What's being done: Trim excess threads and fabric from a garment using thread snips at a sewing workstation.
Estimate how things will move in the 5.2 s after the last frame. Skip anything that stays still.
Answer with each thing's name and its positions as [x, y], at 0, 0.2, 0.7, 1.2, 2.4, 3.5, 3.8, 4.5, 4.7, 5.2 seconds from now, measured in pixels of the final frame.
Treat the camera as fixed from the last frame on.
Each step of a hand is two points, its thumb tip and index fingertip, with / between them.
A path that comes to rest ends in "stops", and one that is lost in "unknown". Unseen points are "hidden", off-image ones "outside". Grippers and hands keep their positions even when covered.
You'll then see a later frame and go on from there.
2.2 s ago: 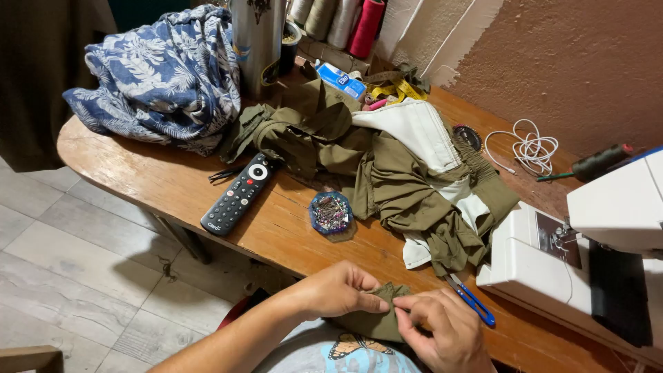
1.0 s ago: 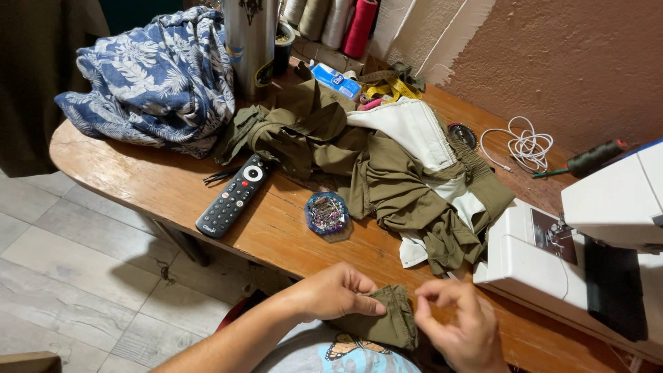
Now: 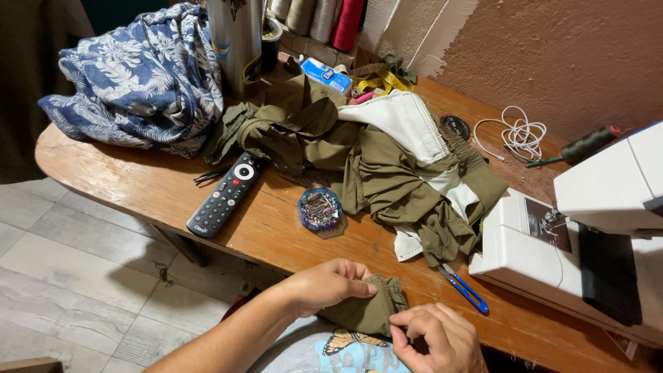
olive green fabric piece: [371, 311] [371, 311] [377, 311] [370, 311] [376, 314] [367, 311] [387, 319] [367, 318] [362, 315] [357, 315]
left hand: [378, 290]/[369, 293] [377, 290]/[367, 292] [377, 291]/[369, 293] [376, 292]/[367, 294] [374, 297]/[371, 295] [361, 313]/[361, 309] [361, 326]/[341, 327] [353, 305]/[362, 303] [350, 305]/[358, 302] [347, 307]/[355, 304]
right hand: [393, 323]/[407, 331] [391, 320]/[402, 327] [418, 319]/[434, 335] [391, 323]/[407, 335] [500, 362]/[496, 329] [394, 324]/[377, 322] [427, 331]/[420, 308] [379, 229]/[374, 223] [338, 207]/[333, 200] [327, 205]/[329, 201]

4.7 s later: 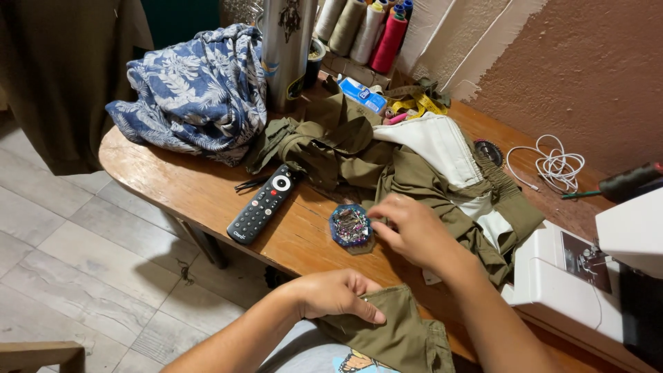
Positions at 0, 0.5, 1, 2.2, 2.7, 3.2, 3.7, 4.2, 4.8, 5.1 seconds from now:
olive green fabric piece: [394, 335] [389, 334] [392, 335] [391, 334] [397, 334] [402, 337] [414, 344] [421, 351] stops
blue octagonal pin holder: [350, 226] [349, 226] [368, 239] stops
left hand: [382, 323]/[389, 321] [379, 324]/[387, 322] [380, 323]/[388, 319] [382, 323]/[391, 320] [383, 323]/[387, 319] [387, 327]/[390, 326] [409, 336]/[408, 336] [425, 335]/[388, 324] [419, 333]/[401, 337] [423, 341]/[387, 328]
right hand: [374, 224]/[369, 217] [361, 221]/[363, 217] [385, 243]/[385, 237] [396, 238]/[394, 229] [410, 259]/[410, 257] [412, 255]/[413, 248] [429, 288]/[429, 281] [430, 318]/[430, 311] [421, 327]/[421, 319] [422, 312]/[422, 306]

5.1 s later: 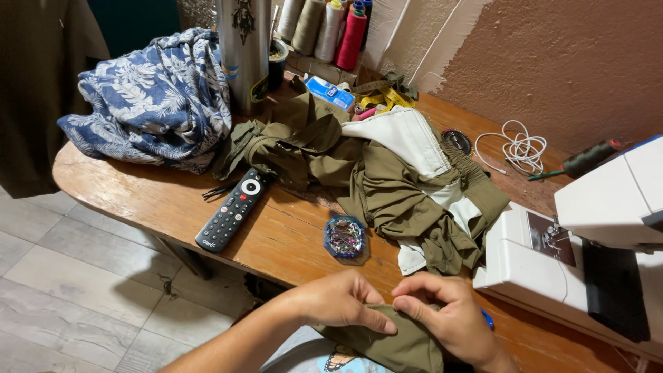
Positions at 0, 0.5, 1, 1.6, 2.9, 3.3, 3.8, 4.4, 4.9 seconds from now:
left hand: [395, 330]/[360, 321] [398, 331]/[385, 333] [396, 335]/[395, 335] [397, 334]/[374, 336] [394, 340]/[392, 336] [392, 347]/[391, 339] [390, 316]/[397, 316] [390, 319]/[388, 317] [394, 336]/[389, 336]
right hand: [396, 302]/[395, 296] [395, 294]/[392, 293] [390, 305]/[389, 303] [394, 316]/[396, 312] [392, 311]/[391, 308] [405, 311]/[394, 298] [398, 342]/[397, 276] [404, 329]/[404, 271] [411, 285]/[402, 263]

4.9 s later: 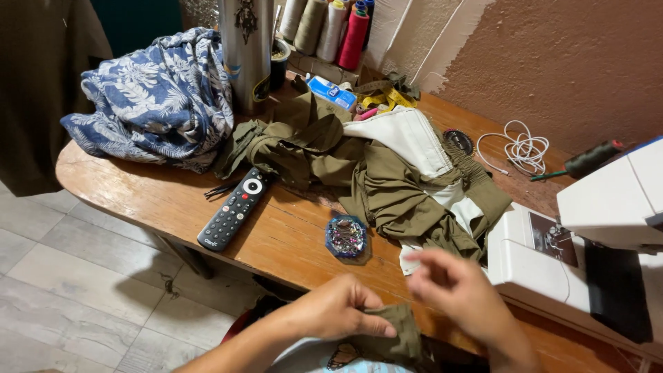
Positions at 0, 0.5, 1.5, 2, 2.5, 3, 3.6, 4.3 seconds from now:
left hand: [395, 335]/[389, 336] [389, 345]/[383, 348] [388, 343]/[363, 347] [390, 338]/[356, 340] [394, 328]/[350, 324] [397, 321]/[373, 333] [394, 315]/[359, 323] [394, 319]/[379, 330]
right hand: [411, 284]/[402, 263] [344, 237]/[341, 231] [353, 227]/[352, 225] [351, 221]/[346, 215] [409, 279]/[404, 281] [400, 304]/[393, 299] [396, 316]/[381, 305] [390, 310]/[380, 304]

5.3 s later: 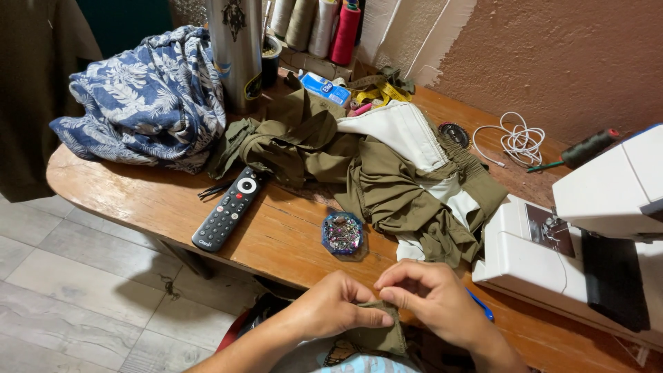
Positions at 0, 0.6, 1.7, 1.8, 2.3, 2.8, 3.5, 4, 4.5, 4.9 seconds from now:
left hand: [393, 320]/[350, 319] [392, 322]/[372, 331] [393, 329]/[367, 334] [393, 331]/[362, 332] [395, 332]/[381, 337] [392, 326]/[374, 335] [391, 329]/[387, 332] [393, 331]/[380, 337] stops
right hand: [380, 292]/[378, 290] [374, 289]/[374, 294] [384, 293]/[380, 295] [384, 292]/[381, 294] [381, 296]/[379, 299] [379, 300]/[383, 301] [377, 309]/[365, 291] [382, 301]/[381, 300] stops

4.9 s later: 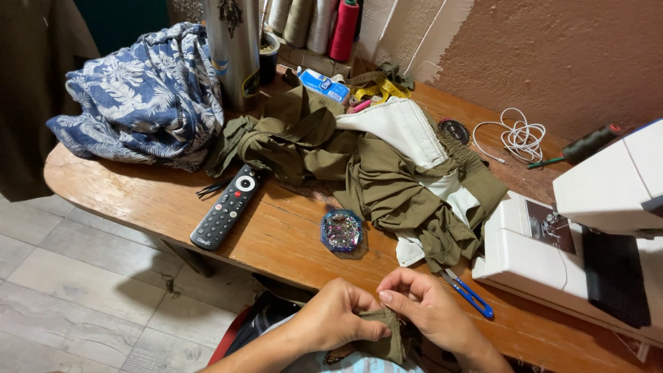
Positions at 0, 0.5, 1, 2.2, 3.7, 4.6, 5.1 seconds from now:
left hand: [392, 330]/[375, 336] [392, 332]/[381, 337] [392, 337]/[384, 337] [387, 335]/[383, 336] [392, 343]/[379, 340] [392, 349]/[386, 345] [392, 351]/[383, 345]
right hand: [381, 295]/[381, 294] [385, 300]/[380, 299] [383, 306]/[383, 308] [379, 334]/[378, 324] [386, 312]/[387, 314] [387, 321]/[391, 317] [382, 325]/[377, 308]

